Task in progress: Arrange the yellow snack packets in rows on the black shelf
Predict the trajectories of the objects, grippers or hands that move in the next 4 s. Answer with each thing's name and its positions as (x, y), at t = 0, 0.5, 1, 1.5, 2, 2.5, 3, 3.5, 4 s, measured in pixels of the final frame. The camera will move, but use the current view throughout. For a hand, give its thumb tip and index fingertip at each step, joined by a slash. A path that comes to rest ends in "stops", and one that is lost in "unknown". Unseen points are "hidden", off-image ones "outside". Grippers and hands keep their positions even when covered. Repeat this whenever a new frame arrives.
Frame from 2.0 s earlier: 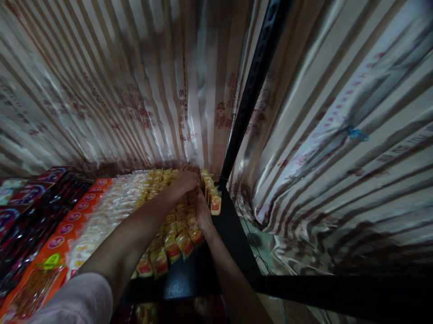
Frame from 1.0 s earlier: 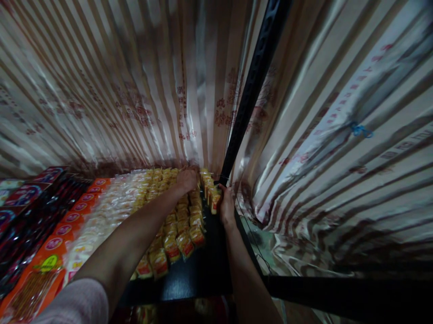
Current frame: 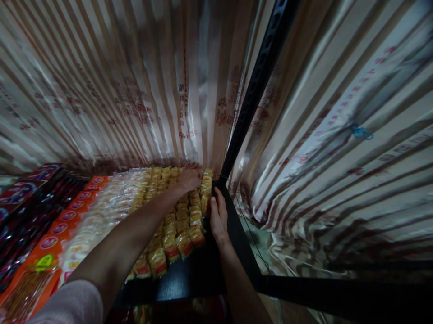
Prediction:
left hand: (200, 174)/(204, 170) (205, 175)/(207, 177) (203, 175)/(206, 173) (203, 174)/(205, 174) (201, 174)/(208, 176) (204, 175)/(205, 178) (208, 176)/(205, 178) (211, 175)/(208, 178) (213, 172)/(207, 177)
right hand: (214, 199)/(215, 188) (205, 206)/(211, 196) (206, 205)/(208, 198) (202, 200)/(210, 186) (201, 199)/(206, 184) (200, 198)/(205, 183) (210, 192)/(206, 182) stops

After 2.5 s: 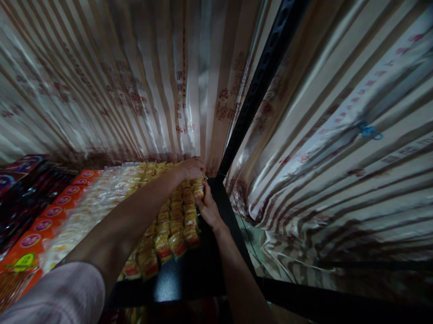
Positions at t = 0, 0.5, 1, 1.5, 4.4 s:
left hand: (201, 172)/(202, 175) (205, 173)/(203, 175) (209, 172)/(205, 175) (211, 169)/(204, 173) outside/(152, 317)
right hand: (197, 195)/(202, 180) (207, 190)/(203, 179) stops

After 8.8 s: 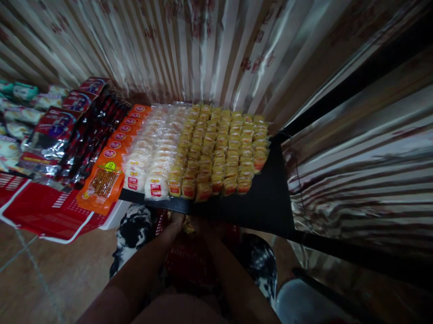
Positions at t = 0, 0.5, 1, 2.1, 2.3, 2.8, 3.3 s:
yellow snack packet with red label: hidden hidden hidden (220, 254) (222, 254) (237, 260) (247, 275)

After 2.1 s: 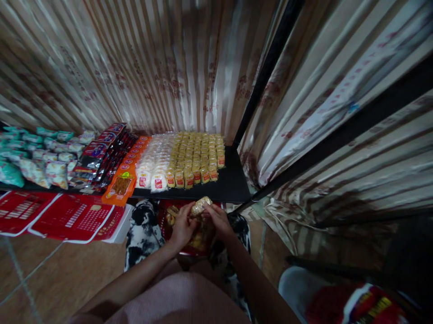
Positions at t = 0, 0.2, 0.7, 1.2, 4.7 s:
yellow snack packet with red label: (201, 206) (202, 206) (209, 204) (215, 210) (222, 165)
left hand: (195, 219)/(196, 204) (196, 217)/(197, 203) (203, 212)/(204, 201) (214, 204)/(210, 207) unknown
right hand: (204, 203)/(203, 208) (205, 203)/(204, 208) (214, 203)/(215, 194) (221, 205)/(216, 209) (213, 202)/(210, 196)

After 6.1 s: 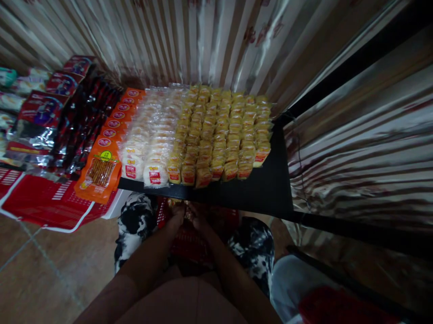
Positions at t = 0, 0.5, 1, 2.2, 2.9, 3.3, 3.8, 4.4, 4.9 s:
yellow snack packet with red label: hidden hidden hidden (218, 229) (238, 235) (263, 221) (272, 184) (260, 164) (261, 164)
right hand: (189, 213)/(185, 205) (189, 210)/(185, 204) (203, 212)/(201, 200) (223, 249)/(218, 224) (253, 247)/(246, 221) (269, 236)/(264, 222) (278, 189)/(277, 175) (267, 171)/(268, 157) (264, 171)/(265, 156)

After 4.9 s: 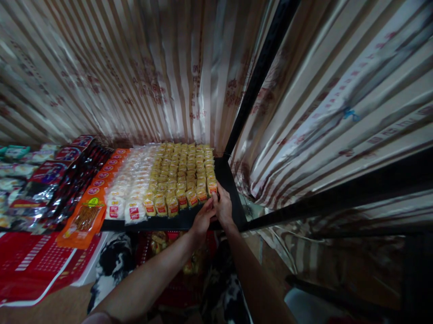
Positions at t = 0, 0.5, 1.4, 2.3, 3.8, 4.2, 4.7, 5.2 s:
yellow snack packet with red label: hidden hidden hidden hidden hidden (174, 251) (193, 243) (219, 205)
right hand: (215, 192)/(215, 182) (214, 193)/(217, 183) (213, 191)/(217, 181) (183, 243)/(179, 243) (181, 253)/(175, 246) (182, 256)/(177, 241) (200, 253)/(197, 238) (222, 210)/(223, 200)

